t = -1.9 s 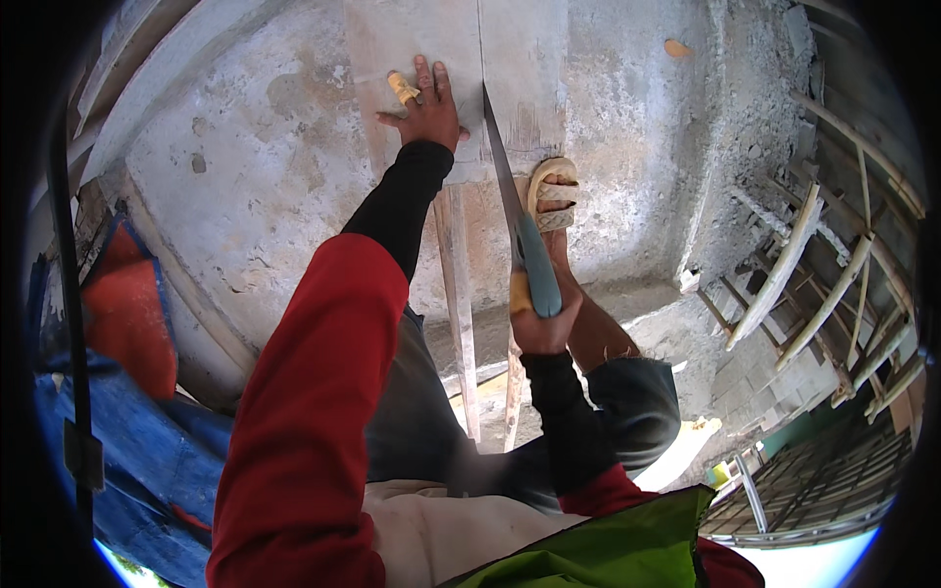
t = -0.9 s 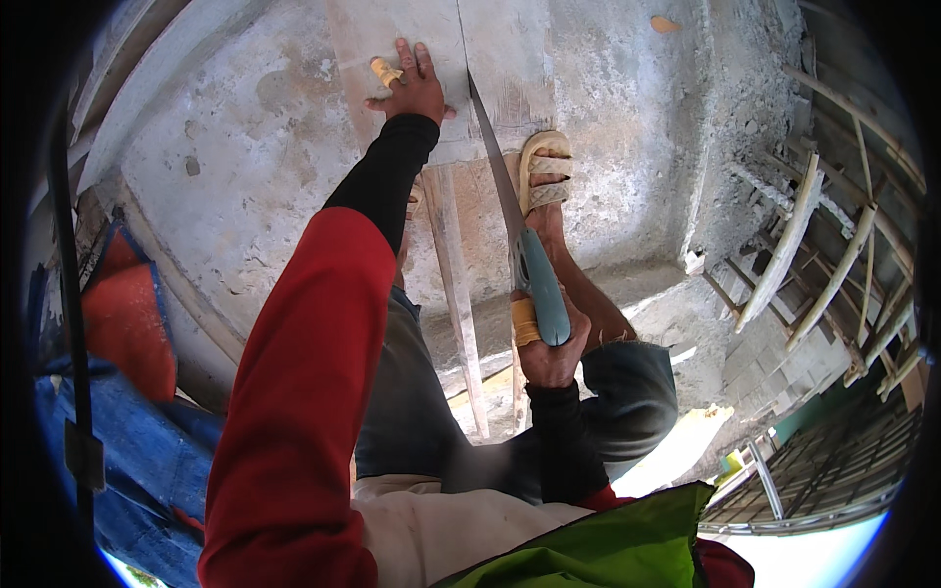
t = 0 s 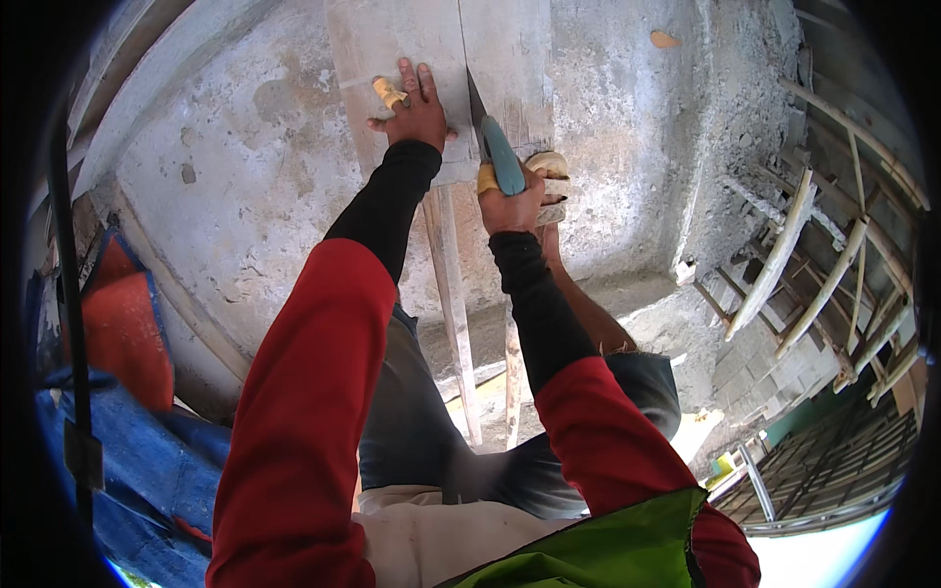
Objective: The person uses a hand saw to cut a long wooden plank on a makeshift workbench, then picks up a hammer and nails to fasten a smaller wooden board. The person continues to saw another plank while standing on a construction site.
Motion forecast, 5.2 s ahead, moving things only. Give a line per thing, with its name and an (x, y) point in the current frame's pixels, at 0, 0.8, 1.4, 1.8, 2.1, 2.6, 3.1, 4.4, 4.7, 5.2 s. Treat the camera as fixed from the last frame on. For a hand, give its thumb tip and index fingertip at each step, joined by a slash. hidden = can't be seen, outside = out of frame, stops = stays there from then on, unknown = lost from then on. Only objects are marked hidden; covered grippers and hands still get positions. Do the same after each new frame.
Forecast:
hand saw with teal handle: (485, 125) (492, 192) (499, 211) (485, 268) (517, 271) (510, 274) (507, 219) (511, 253) (500, 196) (491, 182)
right hand: (490, 177)/(496, 157) (483, 257)/(493, 244) (494, 281)/(504, 265) (474, 319)/(484, 302) (525, 329)/(535, 315) (514, 353)/(535, 317) (513, 289)/(522, 272) (506, 296)/(519, 276) (508, 255)/(514, 243) (488, 236)/(499, 224)

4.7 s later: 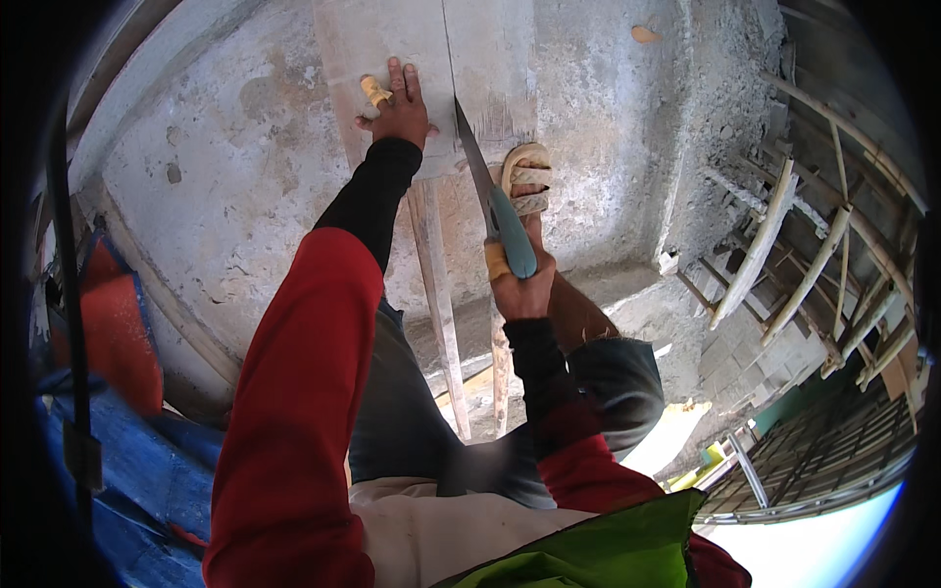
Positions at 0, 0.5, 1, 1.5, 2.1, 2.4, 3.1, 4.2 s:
hand saw with teal handle: (485, 184) (476, 172) (500, 217) (494, 238) (493, 220) (496, 264) (465, 131) (471, 154)
left hand: (439, 121)/(411, 58) (436, 132)/(410, 69) (435, 136)/(411, 70) (429, 140)/(414, 74) (424, 146)/(419, 76) stops
right hand: (493, 241)/(499, 229) (473, 224)/(484, 213) (511, 274)/(521, 265) (495, 291)/(501, 285) (497, 279)/(506, 268) (489, 306)/(500, 290) (467, 176)/(474, 177) (473, 200)/(482, 197)

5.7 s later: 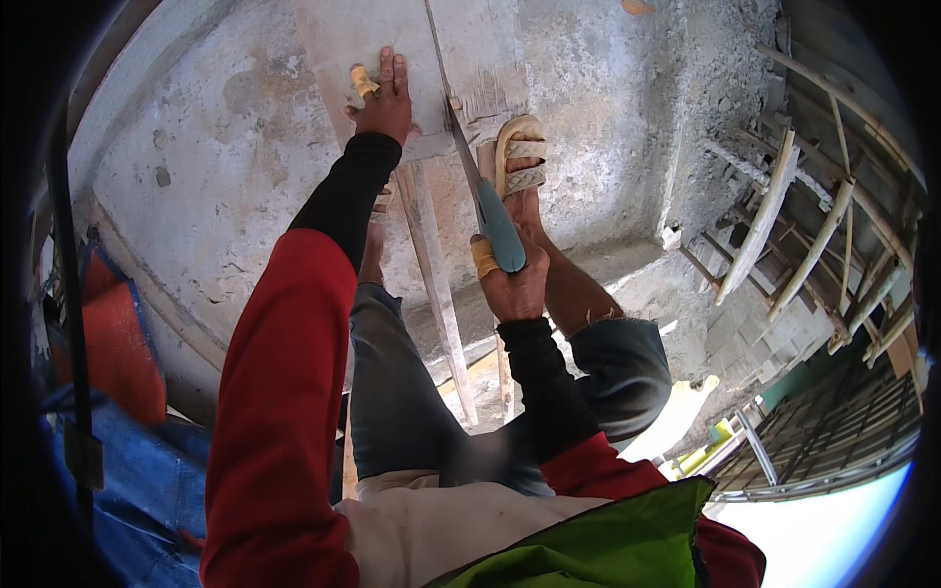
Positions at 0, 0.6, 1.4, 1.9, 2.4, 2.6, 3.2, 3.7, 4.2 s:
hand saw with teal handle: (476, 179) (476, 162) (489, 238) (474, 185) (495, 203) (523, 243) outside (713, 477) (191, 255)
left hand: (417, 128)/(399, 57) (419, 129)/(400, 59) (417, 117)/(398, 58) (410, 116)/(397, 65) (316, 292)/(281, 265) (301, 338)/(275, 332) (304, 316)/(272, 295) (282, 371)/(272, 370) (275, 346)/(273, 339)
right hand: (482, 244)/(489, 230) (492, 218)/(499, 207) (491, 305)/(500, 289) (478, 221)/(489, 203) (512, 275)/(525, 252) (545, 336)/(551, 303) (550, 540)/(554, 512) (674, 478)/(668, 459) (267, 296)/(302, 303)

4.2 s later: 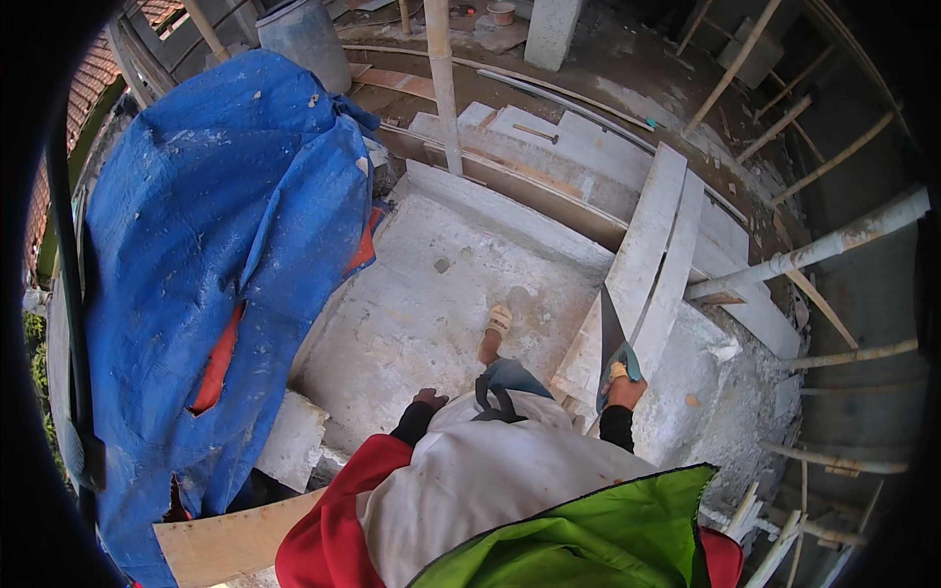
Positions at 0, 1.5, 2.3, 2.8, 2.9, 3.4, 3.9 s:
hand saw with teal handle: (613, 341) (489, 232) (411, 275) (407, 241) (415, 237) (438, 227) (457, 236)
wide whitish wooden plank: (635, 265) (635, 265) (635, 265) (635, 265) (635, 265) (620, 282) (637, 282)
left hand: (446, 398)/(433, 396) (468, 235)/(482, 230) (409, 298)/(383, 297) (402, 256)/(380, 246) (410, 247)/(387, 237) (430, 237)/(410, 229) (459, 246)/(440, 239)
right hand: (617, 364)/(616, 373) (500, 229)/(510, 211) (600, 377)/(600, 377) (562, 426)/(547, 435) (562, 425)/(545, 431) (576, 414)/(566, 415) (626, 400)/(619, 402)

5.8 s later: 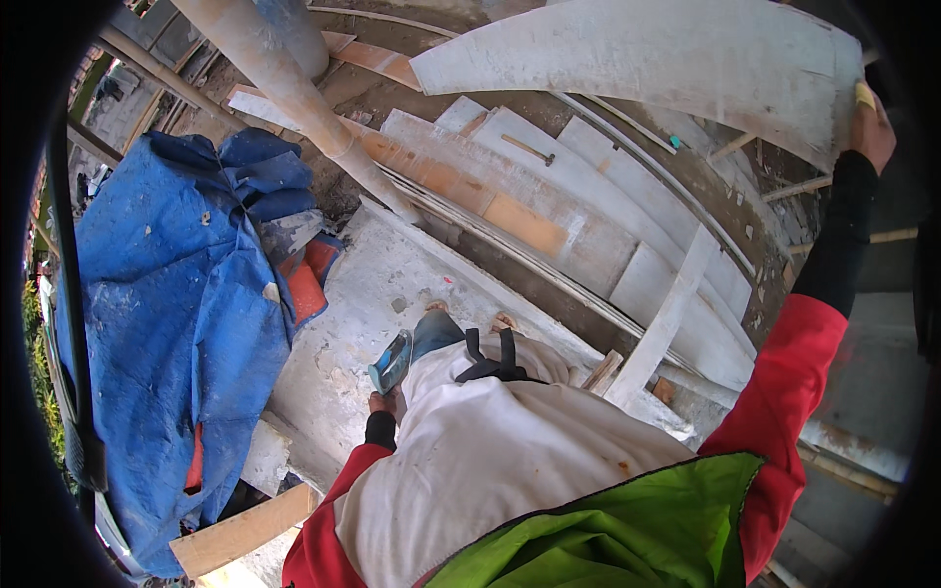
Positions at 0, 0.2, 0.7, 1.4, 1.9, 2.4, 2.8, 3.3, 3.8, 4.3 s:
hand saw with teal handle: (391, 363) (379, 358) (333, 330) (386, 335) (369, 319) (397, 335) (451, 290) (496, 255) (543, 330) (482, 430)
wide whitish wooden plank: (647, 62) (555, 112) (524, 168) (568, 223) (568, 223) (568, 223) (568, 223) (568, 223) (568, 223) hidden
narrow whitish wooden plank: (669, 316) (669, 316) (669, 316) (669, 316) (672, 392) (670, 404) (712, 437) outside outside outside
left hand: (399, 384)/(387, 390) (388, 383)/(375, 392) (338, 353)/(326, 353) (381, 357)/(355, 348) (366, 346)/(356, 328) (392, 348)/(386, 329) (433, 309)/(434, 287) (477, 249)/(482, 235) (516, 318)/(528, 299) (474, 416)/(489, 402)
right hand: (840, 90)/(843, 89) (728, 132)/(735, 140) (686, 209)/(692, 217) (569, 390)/(569, 389) (598, 429)/(602, 433) (600, 423)/(596, 426) (620, 430)/(613, 436) (530, 525)/(524, 532) outside outside

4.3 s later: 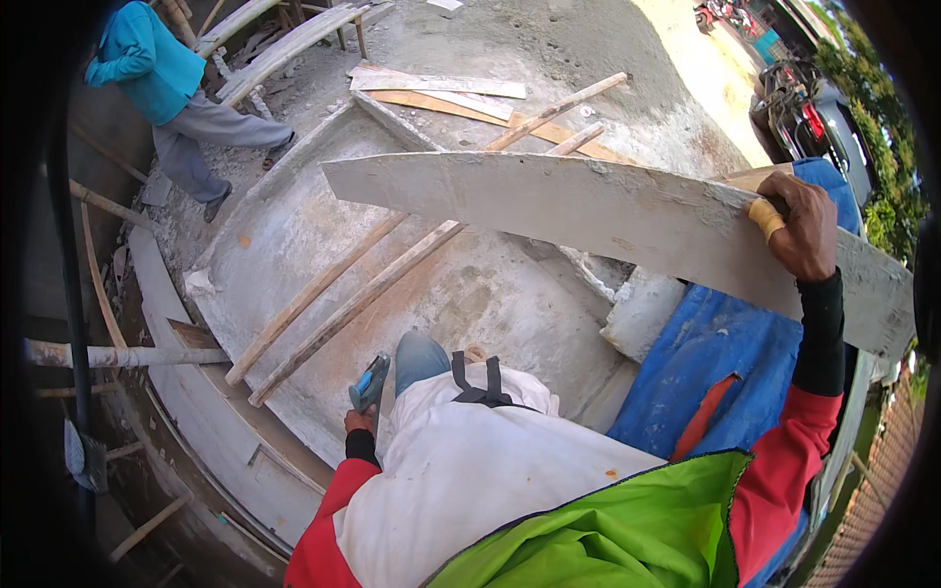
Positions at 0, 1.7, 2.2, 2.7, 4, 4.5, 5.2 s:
hand saw with teal handle: (369, 384) (385, 330) (357, 260) (409, 256) (481, 324) (493, 349) (485, 366)
brown plywood board: (707, 211) (707, 211) (707, 211) (707, 211) (701, 190) (692, 162) (683, 101)
left hand: (375, 408)/(360, 415) (417, 333)/(403, 351) (359, 276)/(345, 275) (399, 273)/(385, 276) (494, 350)/(479, 365) (509, 371)/(498, 386) (506, 381)/(496, 396)
right hand: (752, 206)/(763, 200) (510, 179)/(515, 181) (550, 285)/(555, 291) (689, 257)/(693, 256) (727, 198)/(731, 213) (730, 160)/(733, 176) (755, 82)/(760, 79)

